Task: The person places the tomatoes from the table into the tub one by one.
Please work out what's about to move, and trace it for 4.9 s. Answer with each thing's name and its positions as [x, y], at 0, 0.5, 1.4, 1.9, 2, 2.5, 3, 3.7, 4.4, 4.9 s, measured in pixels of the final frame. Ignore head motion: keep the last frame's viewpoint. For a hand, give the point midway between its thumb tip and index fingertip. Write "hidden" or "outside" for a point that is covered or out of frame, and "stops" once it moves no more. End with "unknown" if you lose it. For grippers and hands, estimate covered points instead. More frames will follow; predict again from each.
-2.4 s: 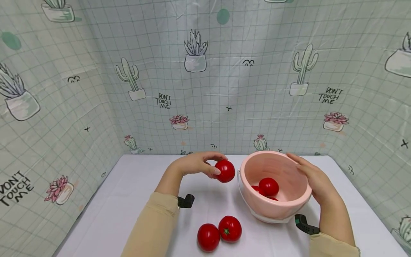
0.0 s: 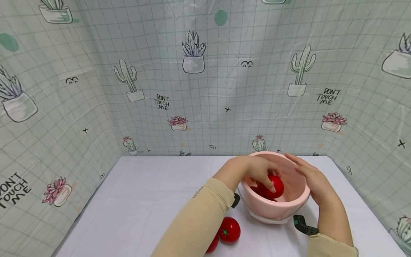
red tomato: [213, 243] [213, 243] [213, 243] [213, 243] [213, 243] [213, 243] [204, 238] [204, 239] [204, 239] [201, 236]
left hand: [277, 185] [278, 183] [251, 170] [212, 198] [209, 203] [207, 220] [208, 228] [208, 230] [207, 230] [204, 227]

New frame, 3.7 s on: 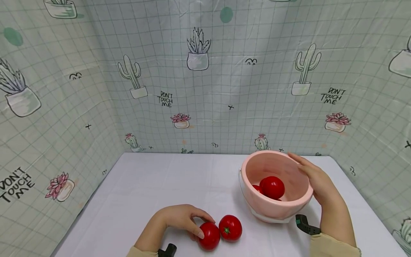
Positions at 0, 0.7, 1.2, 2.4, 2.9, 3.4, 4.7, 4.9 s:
red tomato: [209, 236] [208, 236] [206, 233] [207, 207] [214, 192] [224, 175] [258, 164] [262, 166]
left hand: [210, 228] [209, 228] [207, 224] [208, 200] [215, 184] [223, 169] [258, 159] [263, 161]

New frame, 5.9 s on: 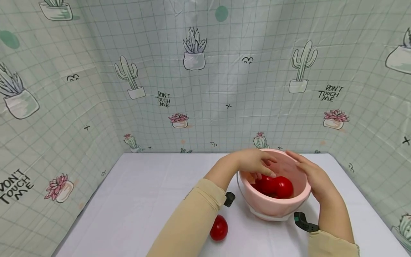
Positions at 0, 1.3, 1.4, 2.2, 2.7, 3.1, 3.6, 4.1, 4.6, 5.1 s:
red tomato: [219, 228] [219, 228] [219, 228] [219, 228] [219, 228] [217, 227] [217, 227] [217, 226] [217, 226] [214, 212]
left hand: [276, 170] [253, 161] [246, 162] [215, 205] [213, 217] [215, 220] [217, 220] [217, 220] [218, 219] [215, 205]

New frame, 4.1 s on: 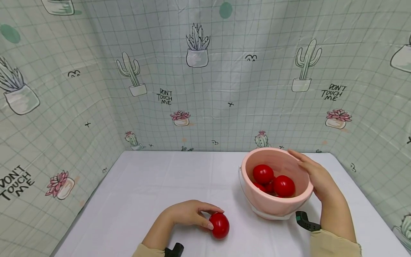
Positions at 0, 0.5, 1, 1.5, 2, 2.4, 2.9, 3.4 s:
red tomato: [219, 225] [220, 225] [217, 210] [215, 191] [225, 175] [237, 165] [254, 161] [269, 167]
left hand: [219, 219] [220, 218] [217, 204] [216, 185] [225, 170] [237, 161] [254, 158] [270, 160]

